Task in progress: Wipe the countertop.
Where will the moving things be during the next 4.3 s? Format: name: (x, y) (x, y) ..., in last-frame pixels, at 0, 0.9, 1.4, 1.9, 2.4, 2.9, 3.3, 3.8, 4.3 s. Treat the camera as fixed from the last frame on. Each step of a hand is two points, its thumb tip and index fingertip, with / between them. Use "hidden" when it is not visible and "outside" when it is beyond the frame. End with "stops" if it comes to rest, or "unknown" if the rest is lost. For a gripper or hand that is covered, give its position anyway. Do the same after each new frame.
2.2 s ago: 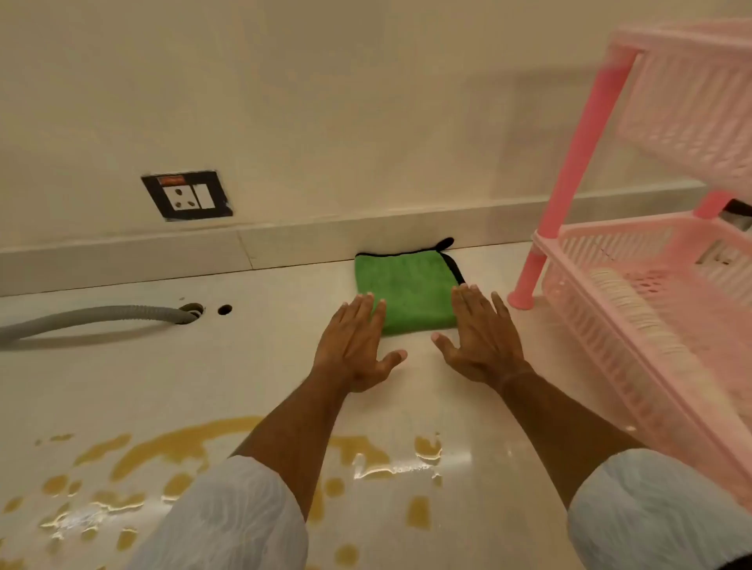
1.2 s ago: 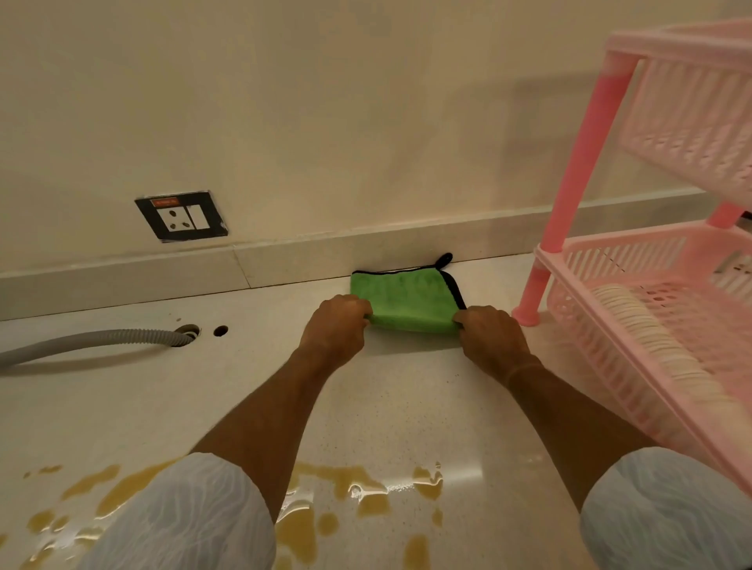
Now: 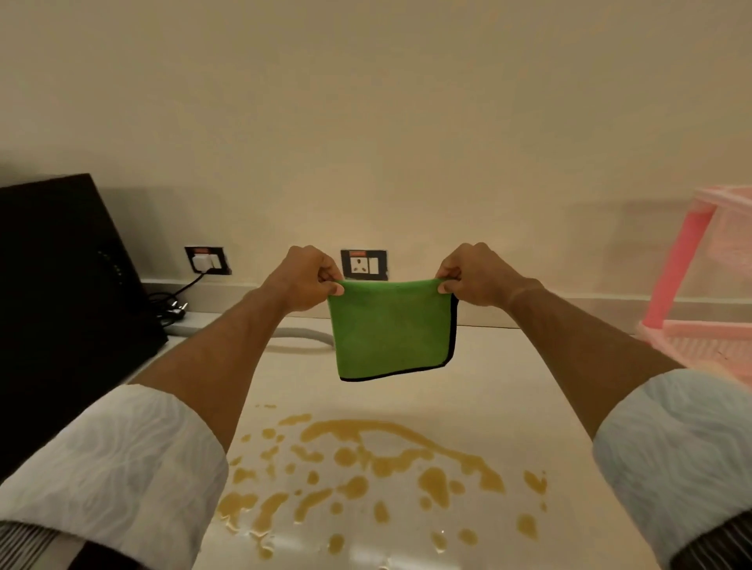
green rag with black trim: (394, 328) (252, 370) (236, 442) (247, 441) (259, 440) (242, 491) (292, 460) (290, 507) (342, 441)
left hand: (337, 292)/(337, 285) (210, 349)/(212, 345) (176, 476)/(189, 475) (201, 446)/(212, 404) (203, 436)/(216, 402) (203, 437)/(216, 403) (227, 435)/(234, 401) (230, 434)/(235, 400) (237, 435)/(241, 399)
right hand: (445, 288)/(439, 281) (298, 353)/(299, 351) (279, 493)/(284, 482) (238, 440)/(274, 412) (224, 426)/(258, 393) (211, 480)/(246, 437) (259, 440)/(288, 410) (261, 487)/(293, 449) (308, 423)/(338, 396)

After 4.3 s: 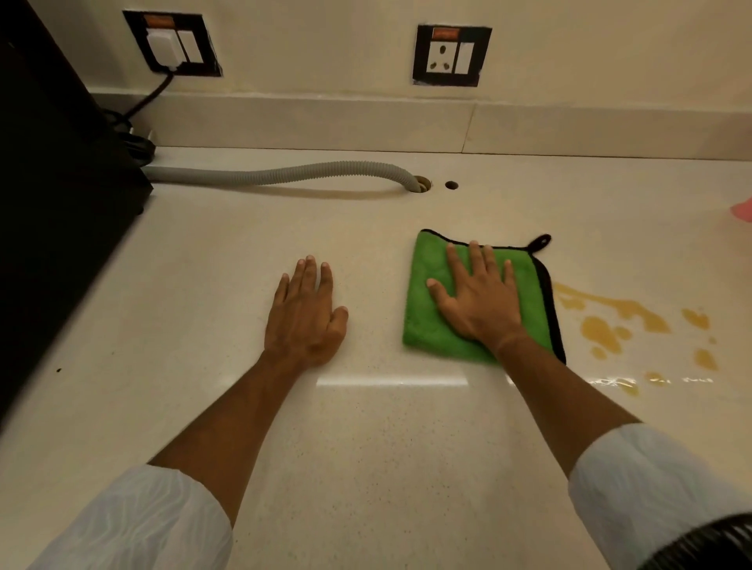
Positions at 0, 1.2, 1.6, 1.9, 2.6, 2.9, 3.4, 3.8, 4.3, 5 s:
green rag with black trim: (483, 300) (598, 336) (599, 356) (584, 303) (594, 336) (649, 372) (681, 377) (670, 324) (701, 360) (615, 353)
left hand: (340, 305)/(322, 261) (339, 303)/(321, 259) (340, 304)/(322, 260) (342, 305)/(323, 261) (349, 306)/(328, 258) (382, 305)/(358, 253) stops
right hand: (432, 283)/(453, 248) (551, 297)/(584, 278) (553, 324)/(575, 295) (537, 279)/(563, 256) (545, 317)/(563, 283) (605, 329)/(647, 312) (644, 334)/(707, 329) (617, 294)/(662, 274) (661, 320)/(712, 314) (574, 316)/(607, 291)

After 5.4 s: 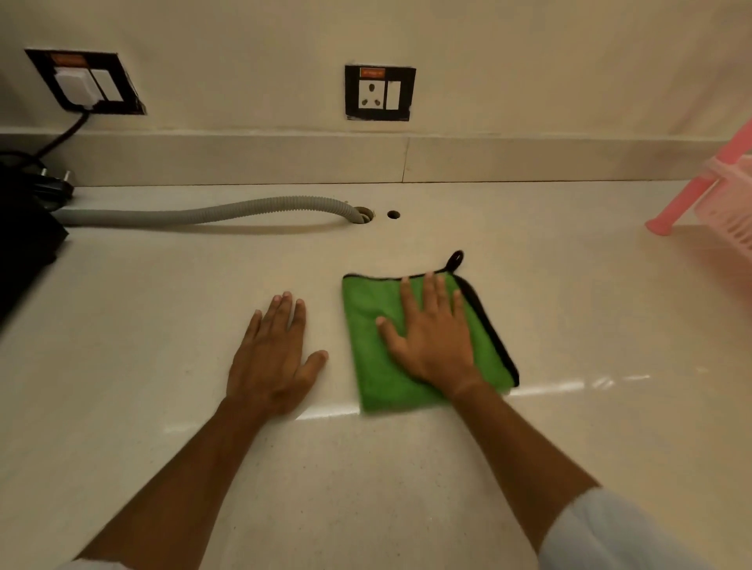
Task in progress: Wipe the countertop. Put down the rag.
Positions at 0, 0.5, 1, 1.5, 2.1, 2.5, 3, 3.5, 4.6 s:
green rag with black trim: (422, 338) (429, 343) (418, 347) (388, 341) (445, 362) (439, 366) (454, 370) (461, 362) (558, 236)
left hand: (321, 348)/(297, 295) (320, 348)/(296, 295) (274, 357)/(249, 306) (276, 355)/(247, 305) (275, 355)/(248, 307) (345, 375)/(320, 312) (380, 435)/(391, 405) (386, 397)/(389, 391) (513, 180)/(517, 170)
right hand: (389, 324)/(416, 287) (389, 320)/(420, 285) (358, 329)/(388, 289) (337, 325)/(366, 287) (390, 345)/(422, 304) (431, 369)/(453, 321) (484, 421)/(488, 428) (512, 424)/(506, 426) (644, 185)/(639, 178)

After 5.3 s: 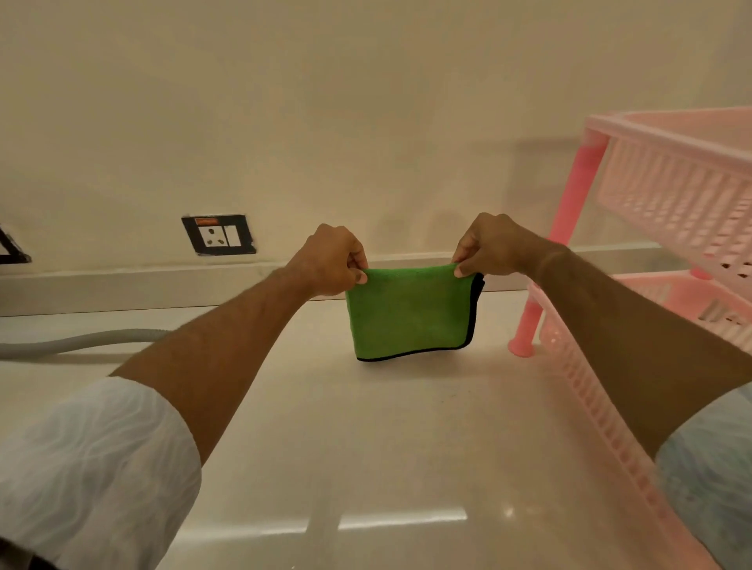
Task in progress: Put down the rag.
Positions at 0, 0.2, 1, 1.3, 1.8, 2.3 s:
green rag with black trim: (414, 311) (419, 294) (436, 323) (435, 332) (428, 329) (428, 329)
left hand: (360, 280)/(362, 271) (372, 260)/(373, 251) (398, 349)/(406, 349) (413, 365)/(410, 357) (430, 355)/(413, 318) (425, 347)/(410, 310)
right hand: (460, 275)/(455, 266) (464, 261)/(460, 252) (482, 345)/(476, 338) (474, 352)/(475, 353) (435, 355)/(441, 319) (431, 344)/(438, 309)

